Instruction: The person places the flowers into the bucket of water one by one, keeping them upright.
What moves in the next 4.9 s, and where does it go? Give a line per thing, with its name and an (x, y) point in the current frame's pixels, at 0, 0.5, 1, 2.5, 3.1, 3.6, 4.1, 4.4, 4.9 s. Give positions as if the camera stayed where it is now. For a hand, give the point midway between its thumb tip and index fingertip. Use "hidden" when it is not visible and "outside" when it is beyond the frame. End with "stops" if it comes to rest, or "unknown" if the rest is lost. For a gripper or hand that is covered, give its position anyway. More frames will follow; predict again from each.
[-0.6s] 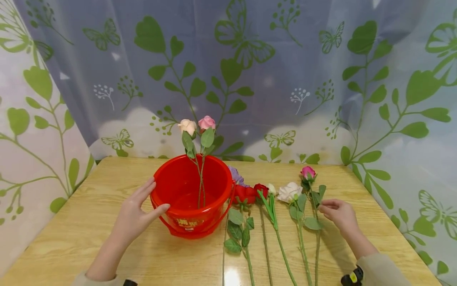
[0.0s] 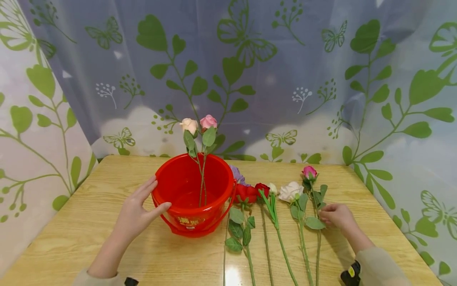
hot pink rose: (314, 202) (314, 202) (315, 202) (339, 183) (335, 172) (326, 159) (327, 145) (331, 130) (324, 122)
right hand: (315, 210) (312, 212) (312, 212) (330, 194) (325, 185) (314, 173) (314, 154) (316, 139) (302, 132)

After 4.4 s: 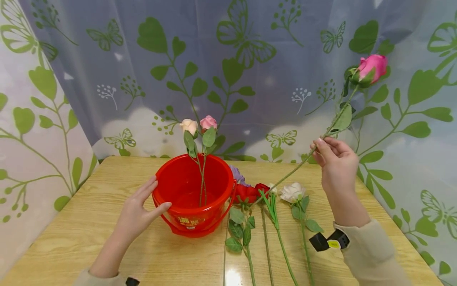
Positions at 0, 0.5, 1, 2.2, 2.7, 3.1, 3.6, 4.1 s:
hot pink rose: (329, 130) (322, 122) (282, 128) (239, 140) (236, 143) (235, 145) (231, 147) (223, 147)
right hand: (315, 139) (301, 132) (266, 140) (231, 152) (229, 153) stops

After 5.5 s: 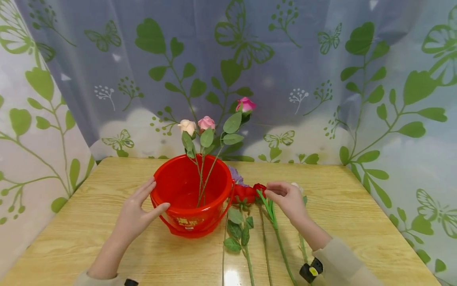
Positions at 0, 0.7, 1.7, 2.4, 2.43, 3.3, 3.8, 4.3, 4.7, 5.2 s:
white rose: (301, 237) (301, 237) (301, 237) (298, 221) (298, 221) (298, 220) (302, 213) (305, 197) (310, 188) (310, 176)
right hand: (263, 186) (285, 206) (297, 225) (298, 229) (298, 229) (296, 226) (299, 218) (300, 202) (303, 194) (299, 184)

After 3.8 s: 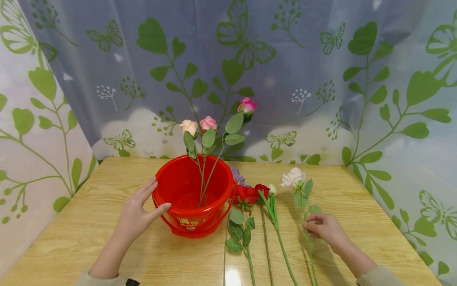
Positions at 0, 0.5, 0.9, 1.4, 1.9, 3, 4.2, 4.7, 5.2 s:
white rose: (304, 214) (308, 198) (312, 189) (312, 177) (306, 162) (293, 129) (236, 150) (225, 156) (221, 156)
right hand: (301, 219) (302, 202) (305, 195) (301, 185) (294, 169) (279, 136) (230, 158) (221, 164) (217, 164)

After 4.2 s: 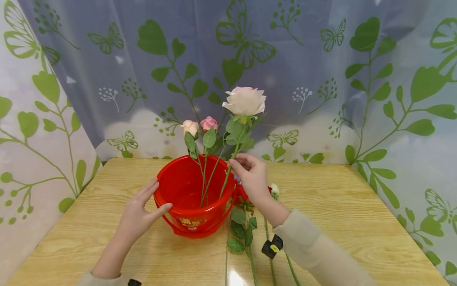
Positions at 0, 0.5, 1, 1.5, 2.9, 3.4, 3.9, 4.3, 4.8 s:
white rose: (236, 150) (225, 156) (221, 156) (217, 156) stops
right hand: (230, 158) (222, 164) (218, 164) (216, 163) (251, 182) (266, 197) (280, 210) (281, 222) (280, 231)

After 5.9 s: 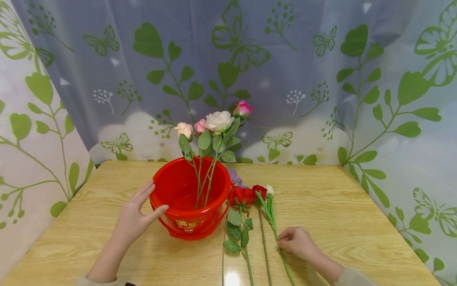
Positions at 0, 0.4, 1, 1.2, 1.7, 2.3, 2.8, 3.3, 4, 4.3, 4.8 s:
white tulip: (274, 229) (274, 230) (275, 230) (275, 229) (278, 226) (276, 210) (270, 190) (263, 164) (257, 131) (252, 123) (235, 137)
right hand: (276, 237) (274, 238) (276, 238) (276, 238) (278, 231) (275, 213) (267, 196) (259, 176) (251, 142) (244, 137) (229, 149)

